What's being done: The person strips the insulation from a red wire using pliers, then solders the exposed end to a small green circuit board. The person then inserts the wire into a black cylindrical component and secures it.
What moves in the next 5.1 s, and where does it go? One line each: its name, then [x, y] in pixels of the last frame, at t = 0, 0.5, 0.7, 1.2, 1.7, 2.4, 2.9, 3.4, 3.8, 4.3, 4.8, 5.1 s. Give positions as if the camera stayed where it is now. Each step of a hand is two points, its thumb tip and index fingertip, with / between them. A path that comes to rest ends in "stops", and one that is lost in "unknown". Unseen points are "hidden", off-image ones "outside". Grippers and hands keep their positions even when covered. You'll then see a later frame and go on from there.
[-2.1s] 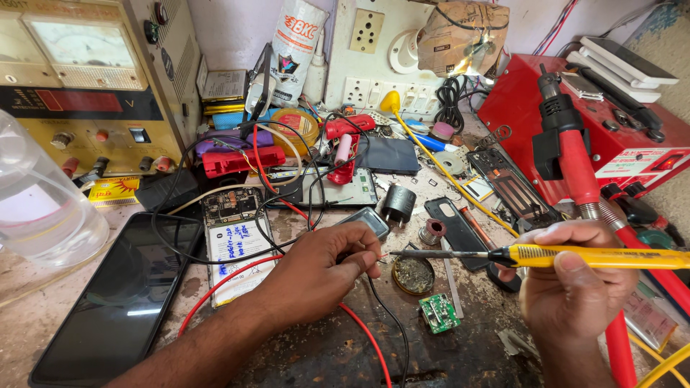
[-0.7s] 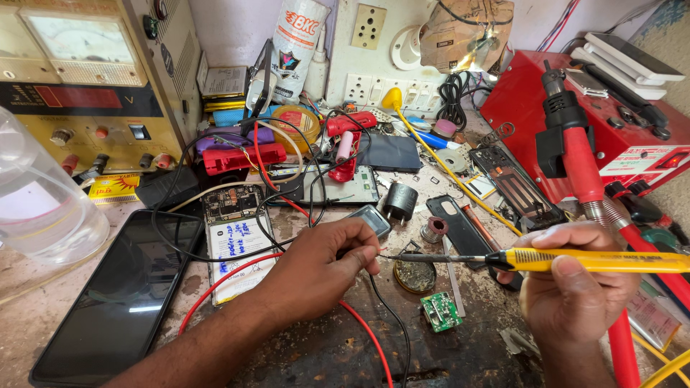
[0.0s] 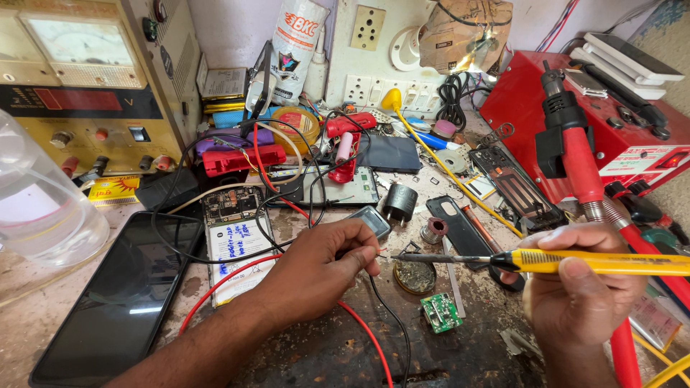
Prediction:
yellow soldering iron: [565, 262] [561, 262] [560, 262] [585, 262] [495, 296] [468, 277] [496, 277] [505, 283] [515, 284] [504, 291] [486, 280] [483, 281]
small green circuit board: [440, 313] [440, 313] [440, 313] [440, 313] [440, 313] [425, 304] [434, 307] [446, 322] [448, 324] [438, 311] [434, 309] [432, 309]
short thin red wire: [382, 257] [382, 257] [381, 258] hidden hidden hidden hidden [428, 302] [425, 297] hidden hidden hidden
left hand: [369, 250]/[371, 262] [370, 251]/[372, 261] [370, 251]/[372, 261] [372, 250]/[374, 259] [383, 267]/[387, 264] [399, 315]/[398, 305] [405, 295]/[405, 294] [418, 304]/[420, 303] [421, 305]/[420, 305] [414, 293]/[415, 295] [408, 310]/[409, 304] [413, 324]/[413, 312]
right hand: [579, 262]/[563, 254] [572, 262]/[558, 255] [573, 263]/[558, 255] [606, 260]/[581, 250] [431, 335]/[476, 288] [429, 332]/[452, 273] [454, 315]/[480, 266] [465, 306]/[491, 271] [466, 307]/[506, 275] [449, 330]/[490, 281] [442, 332]/[466, 271] [440, 329]/[463, 268]

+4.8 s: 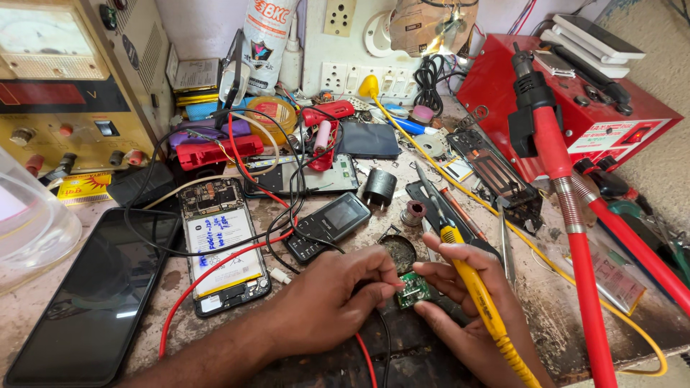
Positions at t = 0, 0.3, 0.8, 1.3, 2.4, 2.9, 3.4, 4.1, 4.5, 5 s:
yellow soldering iron: [461, 259] [459, 259] [457, 261] [531, 285] [565, 374] [553, 371] [551, 369] [540, 378] [536, 382] [550, 380]
left hand: [386, 291]/[387, 286] [391, 304]/[391, 293] [390, 311]/[390, 303] [393, 310]/[393, 300] [397, 302]/[397, 295] stops
right hand: [422, 311]/[443, 251] [419, 309]/[440, 248] [418, 311]/[438, 247] [510, 306]/[538, 262] [558, 375]/[563, 356] [545, 372]/[552, 352] [543, 368]/[548, 347] [529, 380]/[538, 356] [523, 385]/[534, 355] outside/[542, 360]

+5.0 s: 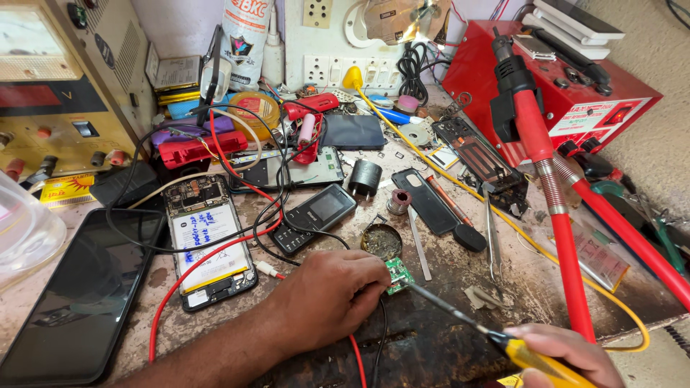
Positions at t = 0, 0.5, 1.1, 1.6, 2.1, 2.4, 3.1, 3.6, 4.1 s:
yellow soldering iron: [537, 361] [535, 322] [432, 282] [456, 294] [453, 289] [451, 291] [574, 371] [531, 377] [524, 374]
right hand: [527, 371]/[529, 341] [528, 341]/[534, 308] [409, 295]/[416, 266] [419, 294]/[435, 272] [417, 298]/[432, 273] [416, 295]/[431, 271] [567, 363]/[564, 339] [519, 381]/[524, 354] [508, 379]/[516, 351]

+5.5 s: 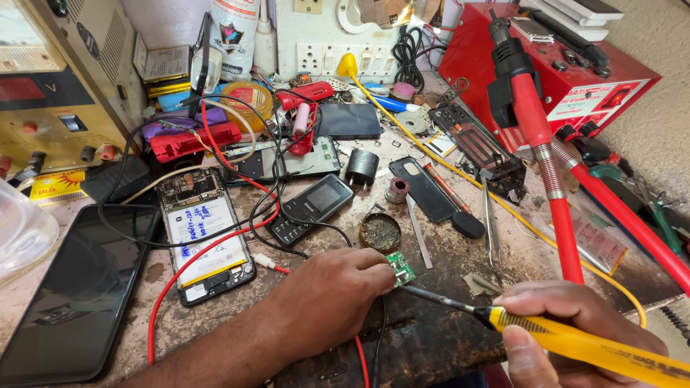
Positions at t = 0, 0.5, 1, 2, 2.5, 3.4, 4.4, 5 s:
yellow soldering iron: [539, 331] [536, 330] [533, 327] [540, 325] [557, 321] [506, 68] [493, 91] [493, 91]
small green circuit board: [399, 268] [399, 268] [400, 270] [397, 270] [398, 270] [397, 276] [407, 239] [442, 227]
short thin red wire: hidden hidden hidden hidden hidden hidden [386, 252] [416, 252]
left hand: [373, 293]/[386, 286] [372, 292]/[386, 286] [374, 294]/[388, 287] [373, 292]/[385, 288] [373, 292]/[386, 286] [357, 307]/[377, 291] [385, 260]/[380, 234] [399, 273]/[401, 250]
right hand: [512, 324]/[516, 308] [508, 321]/[511, 307] [497, 320]/[506, 303] [519, 315]/[526, 296] [538, 313]/[546, 297] [487, 76]/[503, 65] [425, 268]/[426, 246] [441, 255]/[460, 240]

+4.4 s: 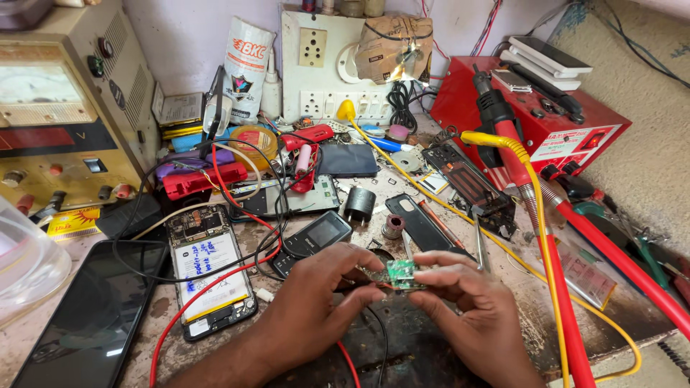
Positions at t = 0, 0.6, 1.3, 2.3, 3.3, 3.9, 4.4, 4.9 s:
small green circuit board: [401, 274] [433, 262] [443, 259] [397, 214] [357, 237] [365, 243] hidden hidden
short thin red wire: [383, 286] [410, 285] [418, 283] hidden hidden [380, 277] [382, 269] [376, 247]
black cylindrical charger housing: [359, 203] [359, 203] hidden [350, 226] [348, 233] [363, 240] [368, 230] [362, 220]
left hand: [381, 294]/[376, 270] [394, 306]/[396, 284] [389, 212]/[360, 188] [355, 246]/[351, 206] [364, 254]/[357, 220] [373, 267]/[368, 228] [369, 246]/[367, 214] [358, 227]/[357, 199]
right hand: [420, 301]/[420, 279] [434, 288]/[450, 274] [443, 287]/[455, 267] [404, 236]/[408, 199] [376, 252]/[376, 236] [382, 252]/[369, 222] [388, 241]/[381, 208] [382, 264]/[392, 199]

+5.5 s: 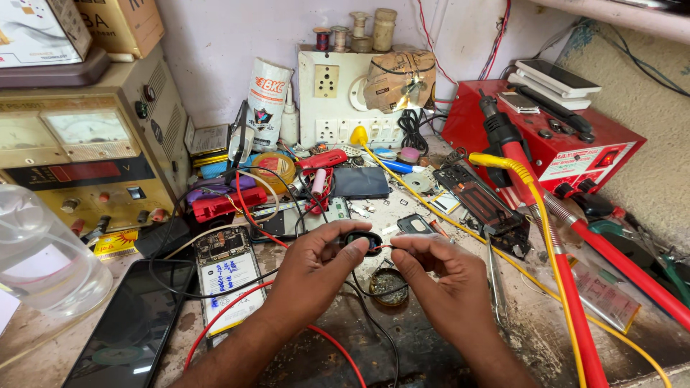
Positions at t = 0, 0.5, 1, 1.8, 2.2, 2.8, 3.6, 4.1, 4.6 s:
black cylindrical charger housing: [362, 242] [362, 247] [364, 253] [362, 255] [363, 257] [361, 255] [363, 252] [344, 246] [358, 256]
black oval charger cap: [472, 280] [472, 280] [472, 280] [472, 280] [472, 280] [472, 280] [472, 280] [472, 280] [446, 254]
left hand: [364, 246]/[369, 229] [367, 253]/[371, 237] [376, 260]/[371, 234] [370, 258]/[370, 234] [369, 258]/[370, 237] [368, 256]/[368, 239] [368, 251]/[369, 238] [347, 235]/[353, 239] [349, 234]/[369, 253]
right hand: [397, 258]/[395, 242] [390, 267]/[386, 253] [385, 267]/[386, 251] [391, 274]/[391, 256] [390, 271]/[386, 260] [389, 267]/[381, 265] [386, 269]/[381, 259] [464, 259]/[470, 249] [454, 270]/[455, 247]

